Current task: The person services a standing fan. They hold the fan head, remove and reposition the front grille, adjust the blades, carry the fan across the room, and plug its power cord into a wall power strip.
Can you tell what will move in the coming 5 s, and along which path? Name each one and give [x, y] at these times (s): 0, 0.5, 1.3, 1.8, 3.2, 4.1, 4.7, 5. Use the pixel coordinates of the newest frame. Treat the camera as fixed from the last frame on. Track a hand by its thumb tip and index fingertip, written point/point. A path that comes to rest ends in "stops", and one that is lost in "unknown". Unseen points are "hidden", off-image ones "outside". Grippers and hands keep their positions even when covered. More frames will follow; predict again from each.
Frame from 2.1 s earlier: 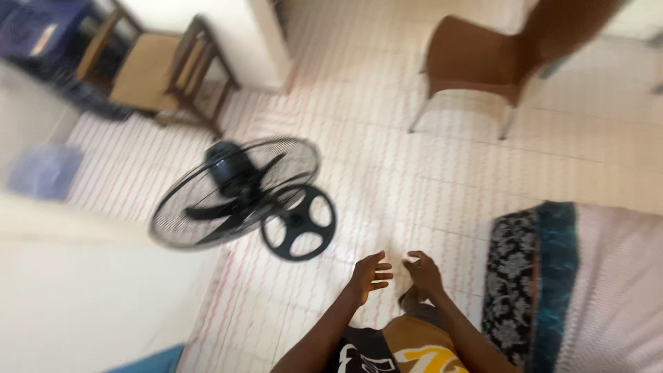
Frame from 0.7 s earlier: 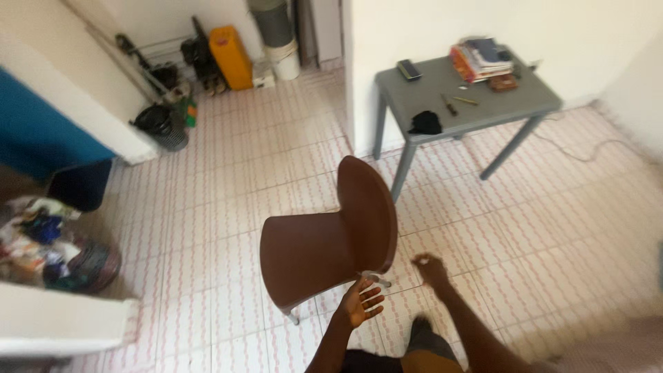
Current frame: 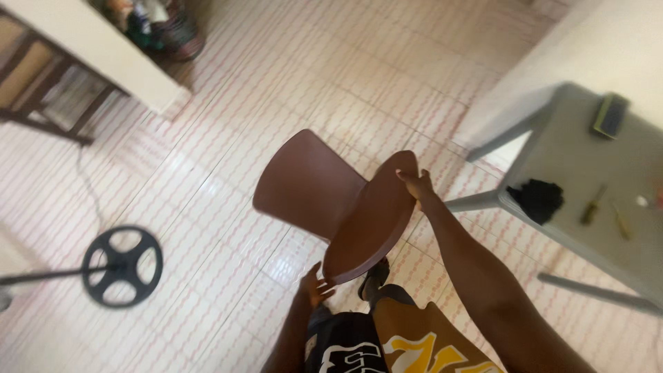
brown plastic chair: [342, 207] [334, 214] [397, 283] [484, 329] [532, 287] [527, 283] [524, 241] [524, 241]
left hand: [319, 258]/[324, 268] [325, 271]/[321, 263] [335, 328]/[338, 329] [443, 352]/[434, 355] [521, 263]/[515, 262] [502, 243]/[494, 247] [424, 317]/[419, 307] [363, 357]/[360, 347]
right hand: [395, 168]/[413, 168] [383, 201]/[388, 197] [458, 348]/[460, 351] outside [616, 335]/[612, 332] [657, 332]/outside [525, 264]/[513, 256] [446, 256]/[441, 254]

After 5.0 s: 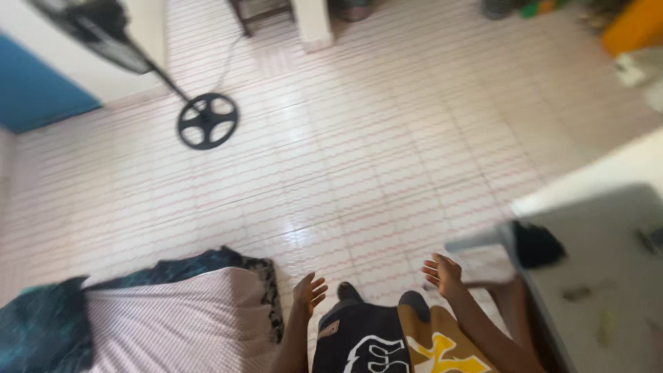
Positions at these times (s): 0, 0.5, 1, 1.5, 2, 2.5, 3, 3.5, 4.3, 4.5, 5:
black standing fan: [150, 64] [150, 64] [150, 64] [150, 64] [120, 58] [119, 62] [104, 45] stops
black fan power cord with plug: [226, 64] [226, 64] [226, 64] [226, 64] [226, 64] [226, 64] [257, 116] [250, 117] [241, 102] [237, 100] [232, 110]
left hand: [312, 271]/[315, 269] [273, 218]/[276, 220] [258, 143]/[263, 148] [215, 82]/[220, 88] [166, 41]/[158, 59] [134, 47]/[143, 53] [190, 49]/[199, 51] [160, 68]/[166, 64] [143, 69]/[147, 60] [146, 71]/[150, 64] [159, 30]/[168, 27]
right hand: [432, 251]/[430, 252] [372, 182]/[371, 183] [322, 95]/[321, 100] [257, 58]/[260, 65] [216, 37]/[220, 45] [189, 27]/[194, 35] [192, 50]/[184, 58] [205, 45]/[222, 39] [224, 6]/[228, 1] outside [170, 29]/[171, 34]

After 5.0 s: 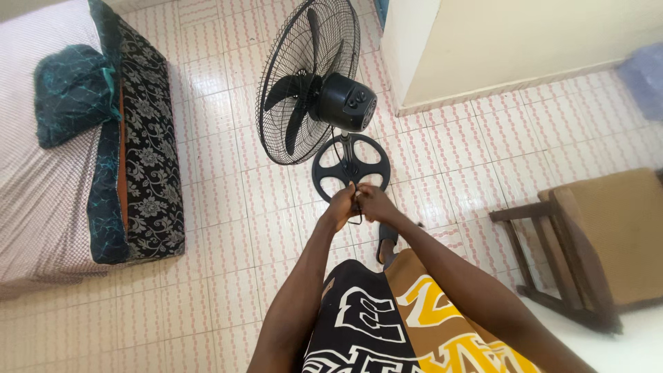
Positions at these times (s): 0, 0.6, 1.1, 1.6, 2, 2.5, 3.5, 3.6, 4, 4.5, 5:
black fan power cord with plug: [356, 212] [372, 213] [385, 216] [352, 205] [360, 203] [368, 200] [369, 145] [373, 144] [371, 146] [354, 139] [339, 128]
left hand: [352, 180]/[369, 187] [306, 161]/[312, 168] [291, 155]/[301, 163] [352, 164]/[360, 175] [330, 160]/[334, 175] [333, 168]/[329, 177] [334, 146]/[334, 142] [335, 143]/[335, 138] [335, 146]/[337, 145] [322, 147]/[327, 148] [317, 130]/[318, 136]
right hand: [361, 192]/[355, 193] [413, 222]/[425, 228] [469, 247]/[484, 251] [362, 184]/[358, 175] [366, 185]/[380, 186] [391, 152]/[388, 158] [370, 95]/[374, 97] [369, 95]/[372, 98] [367, 85]/[369, 90] [349, 89]/[350, 94] [339, 85]/[341, 89]

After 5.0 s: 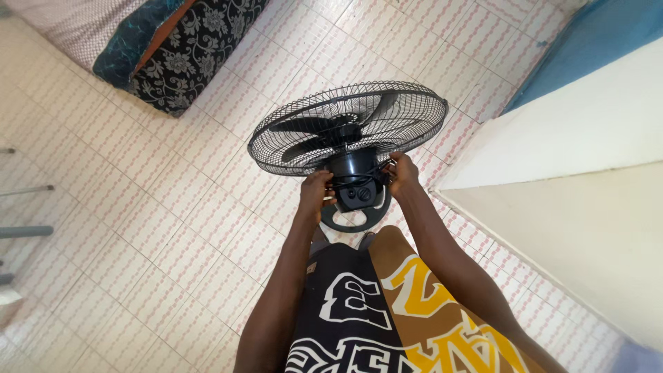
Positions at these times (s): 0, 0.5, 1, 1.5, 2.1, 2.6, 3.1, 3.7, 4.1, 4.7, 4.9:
black standing fan: [352, 161] [353, 161] [354, 162] [352, 162] [353, 161] [356, 168] [355, 166] [330, 146] [236, 134] [30, 101] outside
black fan power cord with plug: [357, 181] [359, 167] [364, 159] [377, 158] [360, 155] stops
left hand: [330, 174]/[330, 175] [347, 175]/[327, 166] [342, 167]/[342, 161] [365, 160]/[367, 149] [317, 184]/[322, 191] [332, 180]/[336, 178] [344, 182]/[323, 170] [326, 186]/[289, 167] [200, 183]/[187, 160] outside outside
right hand: [392, 152]/[390, 156] [398, 150]/[385, 157] [385, 167]/[379, 172] [386, 163]/[376, 173] [385, 175]/[375, 176] [365, 185]/[360, 190] [361, 183]/[356, 190] [325, 167]/[321, 173] [241, 155]/[240, 161] [70, 120]/[79, 133] [18, 115]/[32, 123]

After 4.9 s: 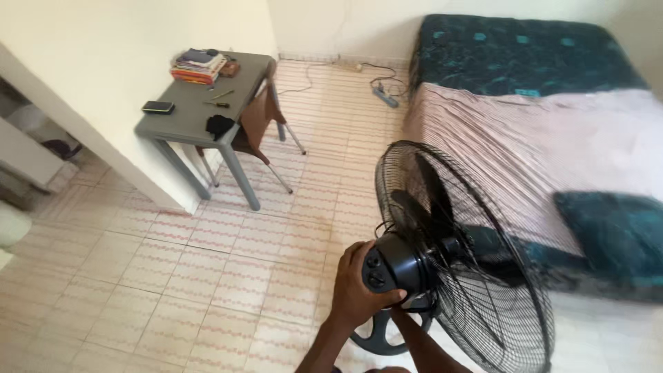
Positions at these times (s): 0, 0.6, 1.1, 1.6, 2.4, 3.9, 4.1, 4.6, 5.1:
black standing fan: [430, 259] [380, 149] [375, 86] [370, 37] [333, 4] [302, 42] [300, 41] [291, 29] [291, 29]
black fan power cord with plug: [423, 259] [423, 259] [423, 259] [423, 259] [423, 259] [298, 52] [299, 50] [265, 4] [248, 34]
left hand: [402, 294]/[370, 241] [340, 139]/[333, 111] [334, 67]/[328, 48] [337, 24]/[330, 5] [318, 3]/outside [295, 54]/[295, 58] [299, 50]/[299, 54] [262, 11]/[266, 17] [236, 40]/[241, 45]
right hand: [395, 249]/[384, 243] [352, 161]/[349, 159] [352, 106]/[347, 107] [347, 56]/[342, 60] [326, 18]/[313, 8] [337, 77]/[341, 82] [340, 73]/[343, 78] [356, 55]/[357, 59] [339, 2]/[338, 5]

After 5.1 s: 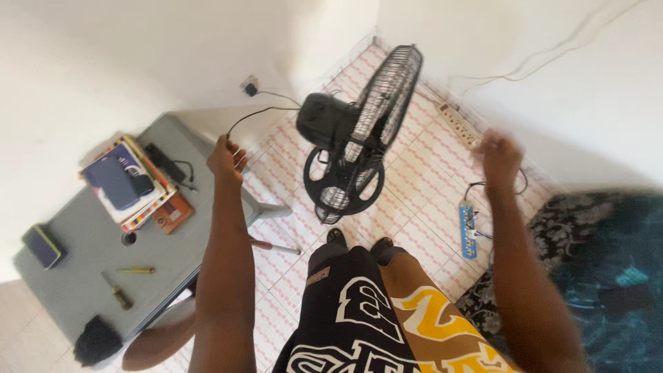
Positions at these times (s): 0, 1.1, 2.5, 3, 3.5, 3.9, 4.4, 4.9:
black fan power cord with plug: [259, 112] [309, 57] outside outside [529, 46] [534, 136] [528, 122] [451, 99]
left hand: [224, 133]/[231, 142] [303, 148]/[317, 156] [304, 76]/[293, 78] outside outside [478, 133]/[470, 130] [499, 141]/[486, 127] [315, 224]/[327, 203]
right hand: [485, 140]/[480, 141] [301, 44]/[315, 54] outside outside [535, 19]/[523, 37] [539, 93]/[537, 98] [531, 84]/[526, 87] [421, 66]/[413, 75]

